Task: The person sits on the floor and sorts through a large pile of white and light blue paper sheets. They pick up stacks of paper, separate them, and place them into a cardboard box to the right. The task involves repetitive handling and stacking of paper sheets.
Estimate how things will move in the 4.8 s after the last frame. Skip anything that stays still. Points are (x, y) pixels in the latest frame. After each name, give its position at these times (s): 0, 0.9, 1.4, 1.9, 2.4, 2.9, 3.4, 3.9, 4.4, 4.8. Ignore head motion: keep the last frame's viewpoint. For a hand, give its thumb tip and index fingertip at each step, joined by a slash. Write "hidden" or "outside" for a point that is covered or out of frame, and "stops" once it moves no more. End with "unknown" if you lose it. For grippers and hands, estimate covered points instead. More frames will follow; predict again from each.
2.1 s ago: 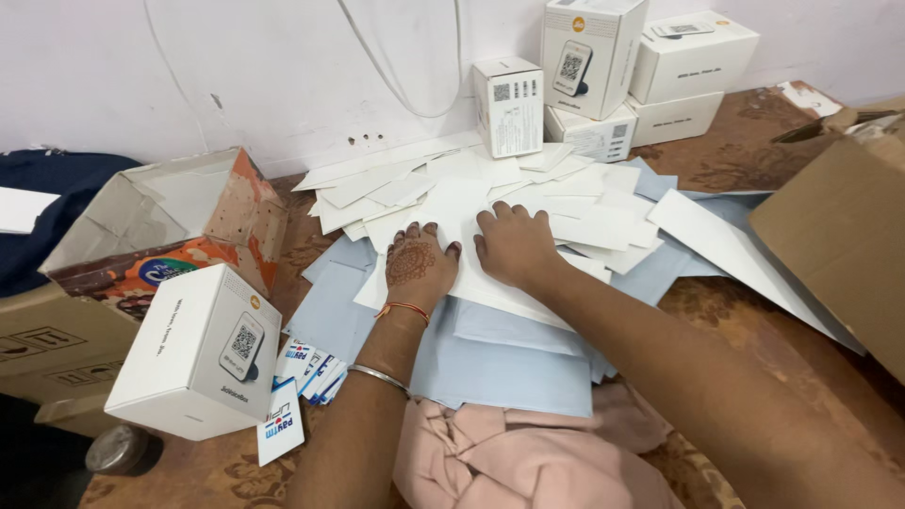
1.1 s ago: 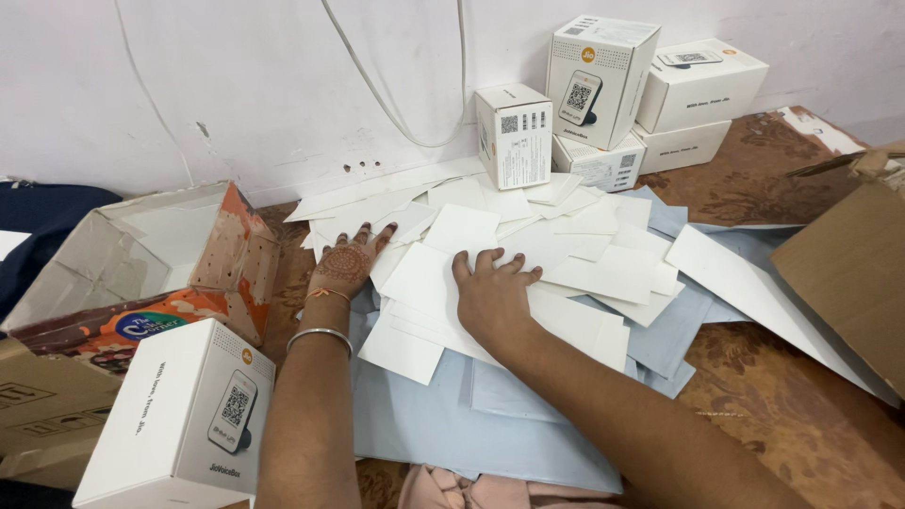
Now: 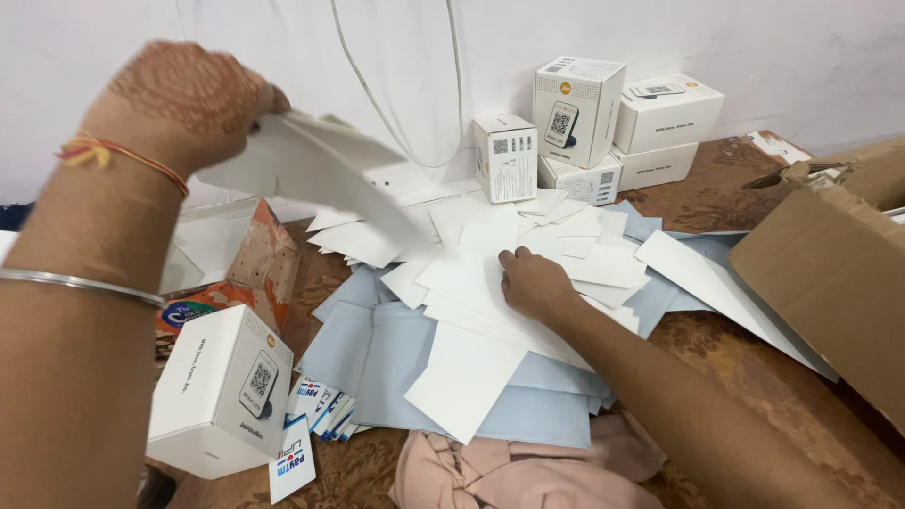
stack of white paper sheets: hidden hidden (494, 246) (492, 251) (481, 232) (403, 251) (407, 255) (425, 262) (416, 276) (414, 279)
loose bunch of white sheets: (318, 167) (474, 248) hidden hidden hidden hidden hidden hidden hidden hidden
white paper sheet: hidden hidden hidden hidden hidden (488, 262) (493, 255) (427, 259) hidden hidden
left hand: (232, 110)/(269, 103) (491, 290)/(474, 262) (498, 297)/(440, 267) (510, 296)/(468, 283) (463, 285)/(469, 247) (410, 263)/(419, 252) (402, 243)/(424, 238) (396, 242)/(442, 237) (370, 252)/(415, 238) (356, 263)/(401, 241)
right hand: (507, 275)/(508, 263) (491, 281)/(486, 257) (506, 283)/(501, 269) (503, 281)/(500, 269) (521, 248)/(519, 225) (496, 296)/(516, 265) (516, 265)/(548, 250) (462, 326)/(478, 281) (479, 292)/(499, 269) (491, 306)/(521, 281)

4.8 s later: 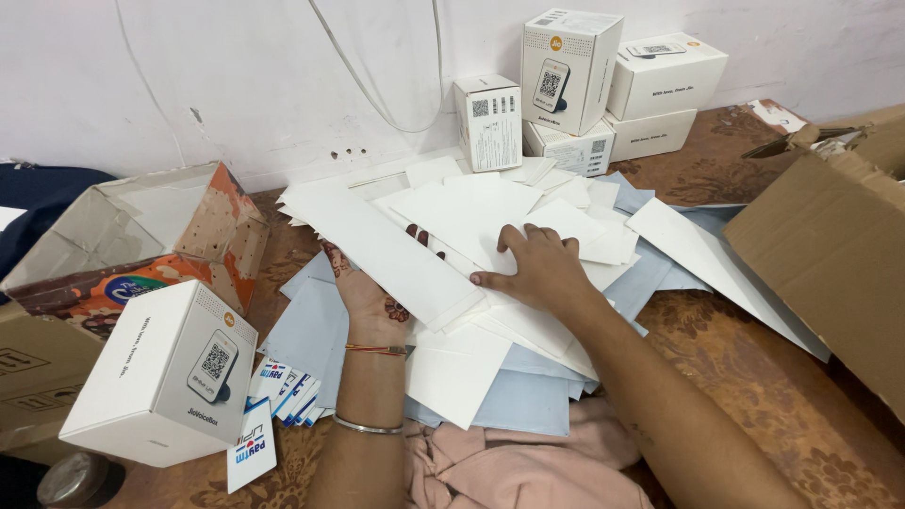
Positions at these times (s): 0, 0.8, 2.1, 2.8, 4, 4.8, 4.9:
stack of white paper sheets: (389, 254) (422, 251) (366, 249) (420, 254) (358, 250) (446, 220) (445, 219)
left hand: (321, 237)/(375, 213) (374, 234)/(421, 213) (293, 237)/(370, 207) (368, 236)/(416, 208) (290, 243)/(356, 208) (390, 207)/(432, 195) (385, 212)/(432, 199)
right hand: (473, 284)/(507, 256) (447, 290)/(489, 260) (486, 302)/(528, 256) (447, 274)/(492, 255) (465, 303)/(505, 277) (449, 256)/(482, 220) (447, 257)/(475, 229)

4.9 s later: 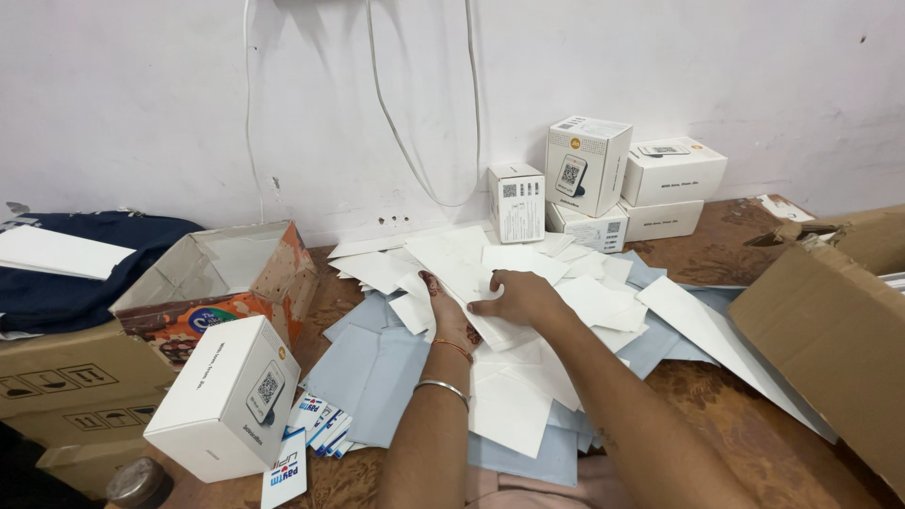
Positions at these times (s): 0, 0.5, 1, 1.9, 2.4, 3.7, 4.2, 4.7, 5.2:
stack of white paper sheets: (471, 283) (462, 279) (470, 275) (482, 290) (478, 299) (522, 293) (488, 293) (482, 281) (483, 290)
white paper sheet: hidden hidden (405, 292) (413, 296) (367, 287) hidden hidden hidden hidden
left hand: (421, 272)/(461, 265) (426, 269)/(450, 279) (452, 270)/(453, 266) (407, 307)/(382, 294) (344, 287)/(309, 266) (462, 280)/(418, 266) (414, 268)/(399, 284) (411, 266)/(390, 274) (441, 270)/(434, 263)
right hand: (471, 314)/(496, 293) (479, 328)/(495, 285) (478, 344)/(512, 306) (490, 354)/(508, 312) (497, 318)/(509, 311) (545, 323)/(544, 275) (537, 288)/(559, 272) (537, 266)/(570, 243) (528, 282)/(515, 264)

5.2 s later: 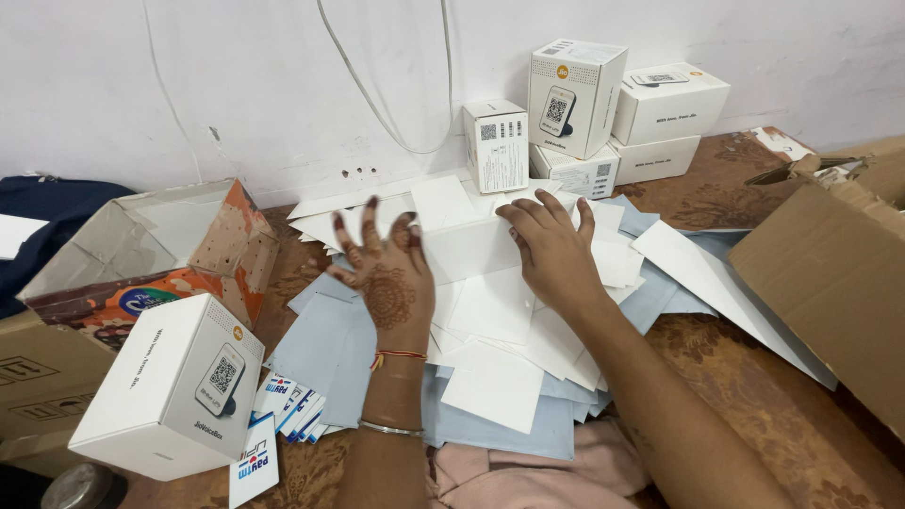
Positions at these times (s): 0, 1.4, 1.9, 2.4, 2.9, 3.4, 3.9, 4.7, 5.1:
stack of white paper sheets: (467, 247) (552, 199) outside outside outside outside outside hidden hidden
long white paper sheet: (725, 294) (725, 294) (725, 294) (725, 294) (725, 294) (725, 294) (725, 294) (684, 262) (508, 244)
left hand: (415, 225)/(406, 217) (479, 202)/(505, 183) (775, 160)/(815, 142) outside outside outside (822, 210)/(826, 206) (509, 235)/(529, 217) (455, 238)/(508, 215)
right hand: (518, 233)/(502, 212) (604, 197)/(598, 171) outside outside outside outside (843, 228)/(855, 194) (622, 249)/(671, 183) (476, 248)/(498, 220)

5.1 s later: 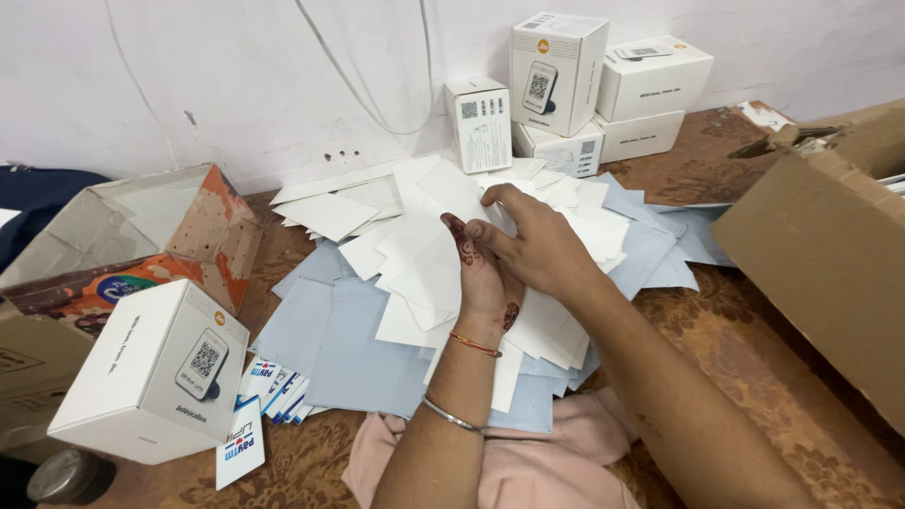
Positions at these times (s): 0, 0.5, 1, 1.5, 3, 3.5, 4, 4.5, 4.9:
long white paper sheet: (495, 226) (533, 232) (557, 198) (540, 204) (487, 228) (505, 229) (519, 217) (511, 232) (513, 225)
white paper sheet: hidden hidden (502, 226) (482, 198) (483, 230) hidden hidden hidden hidden
left hand: (442, 221)/(495, 198) (473, 196)/(471, 190) (529, 279)/(453, 226) (499, 242)/(432, 235) (406, 209)/(392, 214) (408, 213)/(401, 220) (417, 202)/(408, 208) (412, 212)/(403, 219) (414, 212)/(406, 218)
right hand: (460, 230)/(483, 203) (519, 261)/(532, 206) (535, 217)/(568, 186) (533, 187)/(547, 183) (517, 256)/(506, 189) (631, 244)/(631, 236) (632, 239)/(642, 215) (627, 231)/(643, 194) (610, 237)/(636, 189)

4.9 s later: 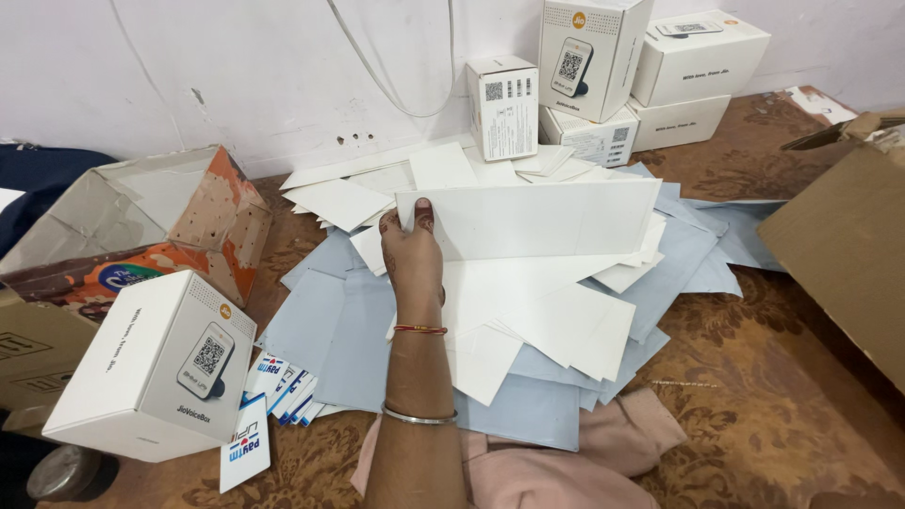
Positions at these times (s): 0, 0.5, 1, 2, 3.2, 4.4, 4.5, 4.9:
long white paper sheet: (527, 219) (517, 226) (495, 224) (360, 251) (394, 252) (422, 242) (469, 252) (440, 240)
white paper sheet: hidden hidden hidden (533, 276) (408, 255) hidden hidden hidden
white paper sheet: hidden hidden hidden hidden (519, 277) (535, 191) (506, 201) (443, 233)
left hand: (421, 203)/(412, 209) (424, 216)/(407, 216) (375, 204)/(382, 186) (265, 226)/(322, 180) (319, 210)/(378, 197) (344, 207)/(391, 173) (385, 197)/(433, 166) (417, 215)/(437, 183)
right hand: (635, 236)/(665, 183) (533, 280)/(542, 179) (567, 300)/(562, 206) (577, 325)/(563, 251) (526, 346)/(529, 257) (549, 222)/(551, 197) (530, 253)/(551, 208) (508, 264)/(552, 197)

